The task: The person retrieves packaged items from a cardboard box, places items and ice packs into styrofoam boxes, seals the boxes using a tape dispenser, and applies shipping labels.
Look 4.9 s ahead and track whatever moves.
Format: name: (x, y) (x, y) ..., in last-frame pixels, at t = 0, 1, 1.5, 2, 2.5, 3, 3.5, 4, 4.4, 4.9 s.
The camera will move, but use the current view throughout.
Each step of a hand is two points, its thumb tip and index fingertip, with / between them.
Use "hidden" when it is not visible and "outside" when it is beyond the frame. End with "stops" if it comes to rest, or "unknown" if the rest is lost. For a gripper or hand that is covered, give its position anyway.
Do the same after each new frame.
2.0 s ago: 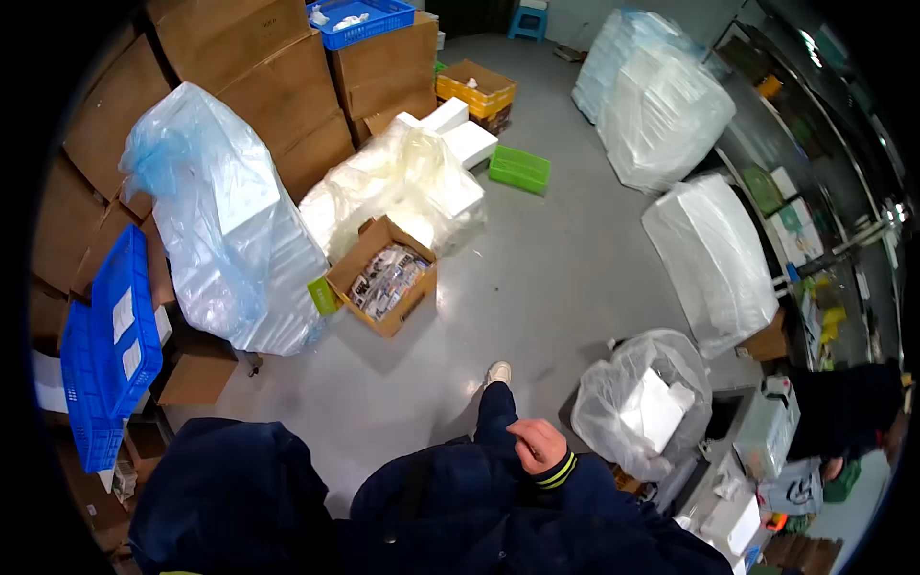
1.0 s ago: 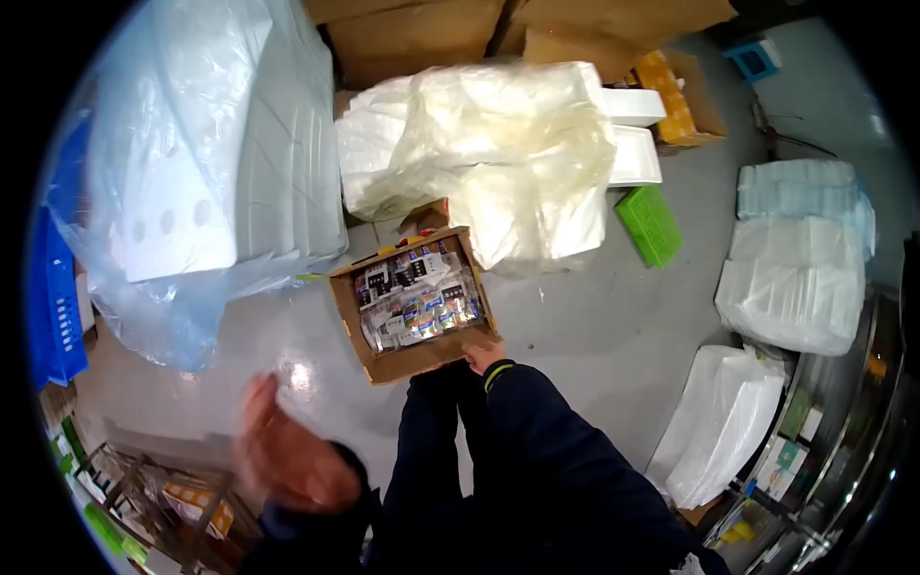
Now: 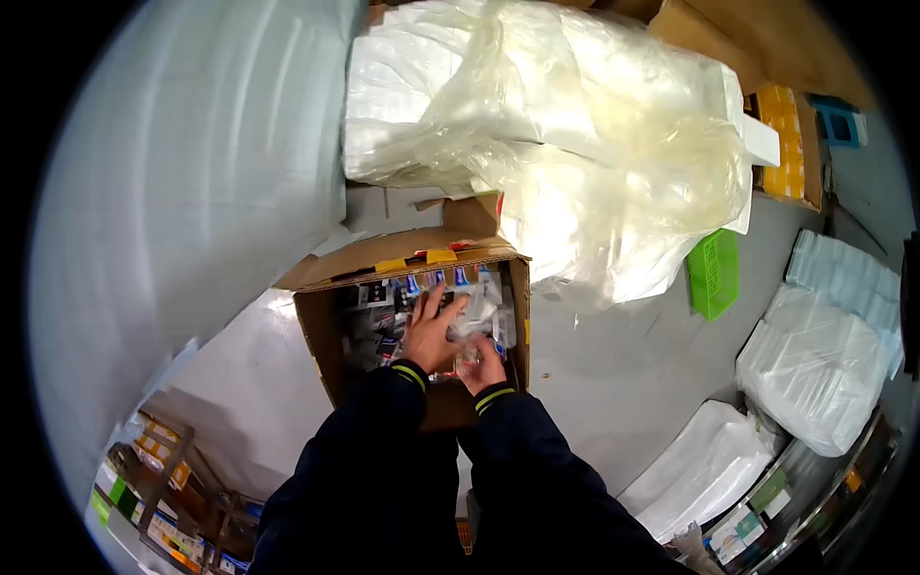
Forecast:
first bunch of clear sauce packets: (457, 313) hidden hidden hidden outside stops

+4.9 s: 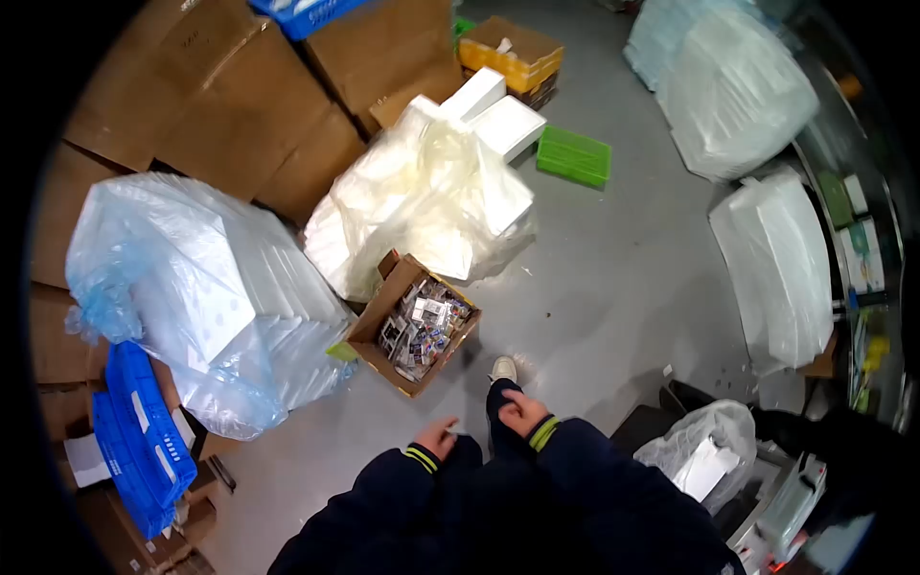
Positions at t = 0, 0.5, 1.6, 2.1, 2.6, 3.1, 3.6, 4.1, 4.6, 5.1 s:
second bunch of clear sauce packets: (424, 325) (425, 316) (416, 312) (382, 294) (304, 371) (320, 348) (320, 344) (457, 416) (559, 449) (553, 438)
left hand: (453, 442)/(454, 423) (429, 372)/(417, 355) (423, 311)/(405, 306) (421, 304)/(391, 292) (364, 341)/(327, 348) (351, 284)/(326, 313) (319, 285)/(310, 313) (424, 374)/(454, 396) (544, 436)/(568, 441) (478, 406)/(462, 406)
right hand: (501, 417)/(505, 395) (437, 303)/(451, 308) (431, 310)/(431, 309) (418, 296)/(412, 294) (356, 314)/(344, 317) (332, 298)/(325, 322) (310, 296)/(314, 328) (426, 394)/(445, 414) (522, 398)/(526, 427) (379, 392)/(384, 403)

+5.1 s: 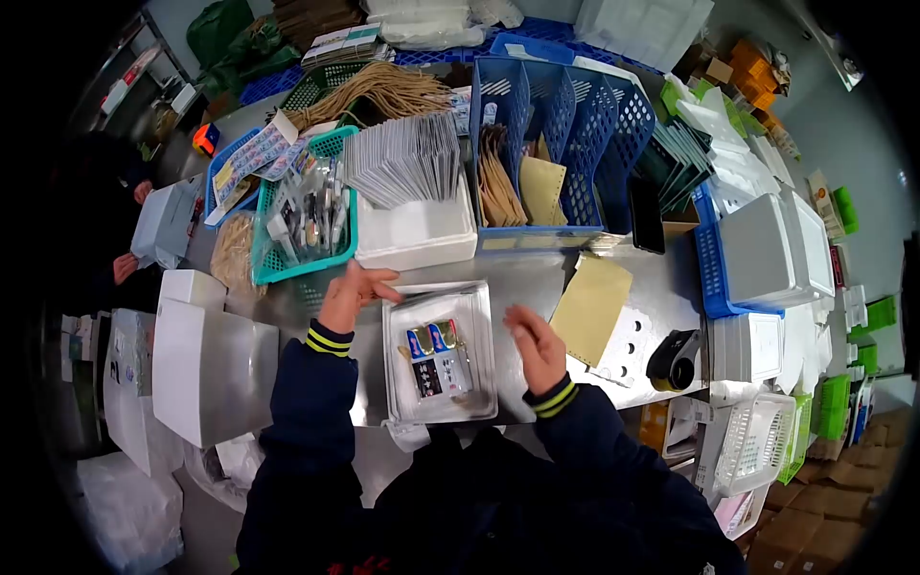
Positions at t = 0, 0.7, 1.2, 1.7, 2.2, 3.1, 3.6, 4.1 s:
white styrofoam lid: (747, 345) (747, 345) (747, 345) (758, 345) (684, 322) (445, 362) (457, 358) (468, 358)
red and green leaflet: (339, 275) (436, 318) (517, 359) (513, 337) (478, 331) hidden hidden hidden
left hand: (358, 270)/(389, 280) (450, 386)/(452, 350) (430, 415)/(438, 358) (430, 411)/(440, 358) (429, 403)/(437, 377) (496, 297)/(479, 284) (479, 277)/(464, 284) (496, 270)/(482, 278)
right hand: (515, 334)/(512, 315) (461, 410)/(457, 393) (584, 380)/(592, 363) (745, 346)/(751, 339) (689, 409)/(696, 391) (487, 424)/(487, 420) (479, 395)/(498, 377) (664, 366)/(678, 370)

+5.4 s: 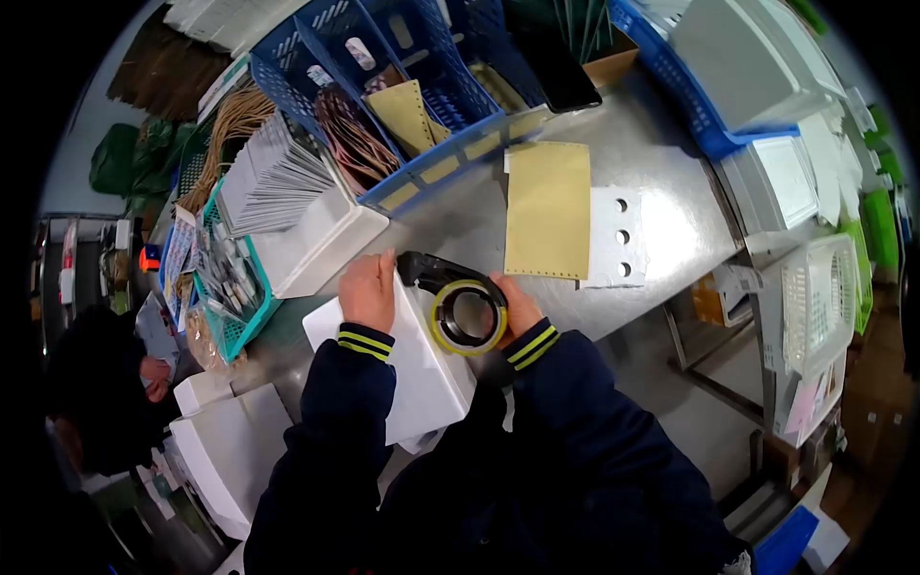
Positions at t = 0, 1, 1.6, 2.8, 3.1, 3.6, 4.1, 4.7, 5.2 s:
white styrofoam box: (410, 367) (403, 359) (404, 362) (388, 349) (392, 349) (389, 353) (409, 386) (415, 386) (426, 392)
white styrofoam lid: (400, 367) (379, 358) (398, 363) (371, 348) (377, 347) (381, 355) (406, 394) (409, 394) (428, 401)
black tape dispenser with yellowish roll: (457, 302) (535, 447) (507, 457) (506, 458) (484, 464) (470, 463) (461, 358) (546, 446) (539, 478)
left hand: (389, 254)/(384, 274) (444, 375)/(430, 344) (425, 303)/(444, 286) (425, 340)/(421, 311) (433, 345)/(432, 316) (368, 241)/(373, 222) (368, 387)/(338, 361) (428, 361)/(422, 331) (453, 390)/(468, 370)
right hand: (497, 266)/(489, 285) (560, 435)/(547, 438) (534, 449)/(523, 448) (522, 455)/(510, 450) (498, 466)/(489, 459) (488, 462)/(478, 453) (488, 311)/(470, 320) (557, 431)/(538, 427) (546, 471)/(536, 468)

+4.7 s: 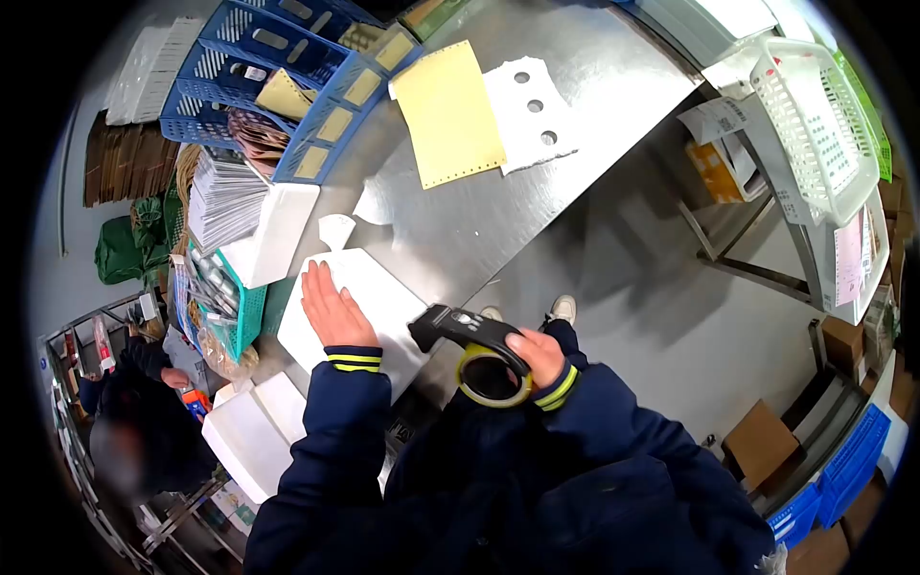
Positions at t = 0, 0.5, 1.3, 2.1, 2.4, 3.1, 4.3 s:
white styrofoam box: (356, 325) (363, 327) (367, 325) (364, 318) (356, 323) (357, 332) (218, 399)
white styrofoam lid: (342, 331) (355, 332) (358, 332) (345, 327) (345, 334) (346, 339) (188, 388)
black tape dispenser with yellowish roll: (479, 355) (488, 397) (425, 279) (469, 396) (560, 276) (641, 74) (641, 74)
left hand: (343, 292)/(325, 264) (368, 313)/(372, 288) (327, 341)/(294, 319) (377, 310)/(354, 280) (387, 330)/(361, 301) (419, 358)/(381, 311) (253, 530)/(229, 535)
right hand: (508, 339)/(492, 339) (517, 393)/(508, 391) (456, 242)/(438, 256) (467, 379)/(471, 377) (563, 300)/(583, 282) (415, 295)/(421, 294) (195, 390)/(195, 373)

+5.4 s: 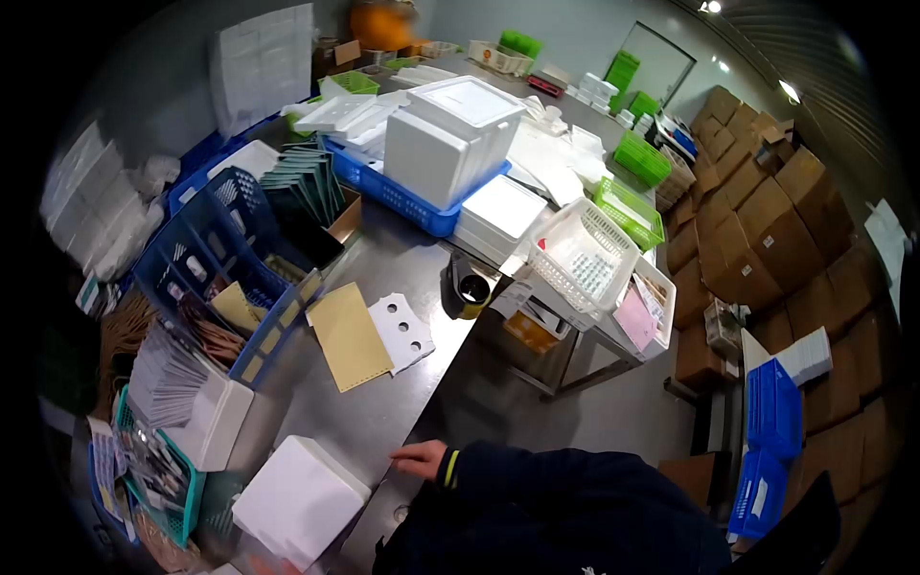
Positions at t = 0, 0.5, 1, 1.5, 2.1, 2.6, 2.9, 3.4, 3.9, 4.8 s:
left hand: (291, 562)/(266, 556) (454, 407)/(431, 387) (566, 299)/(566, 280) (582, 281)/(585, 266) (575, 287)/(578, 275) stops
right hand: (401, 464)/(389, 454) (596, 282)/(591, 282) (592, 254)/(585, 250) (581, 263)/(573, 262) (580, 261)/(576, 257) (582, 263)/(576, 258) (582, 264)/(576, 258) (582, 261)/(577, 255) (582, 261)/(577, 256) (590, 246)/(588, 244)

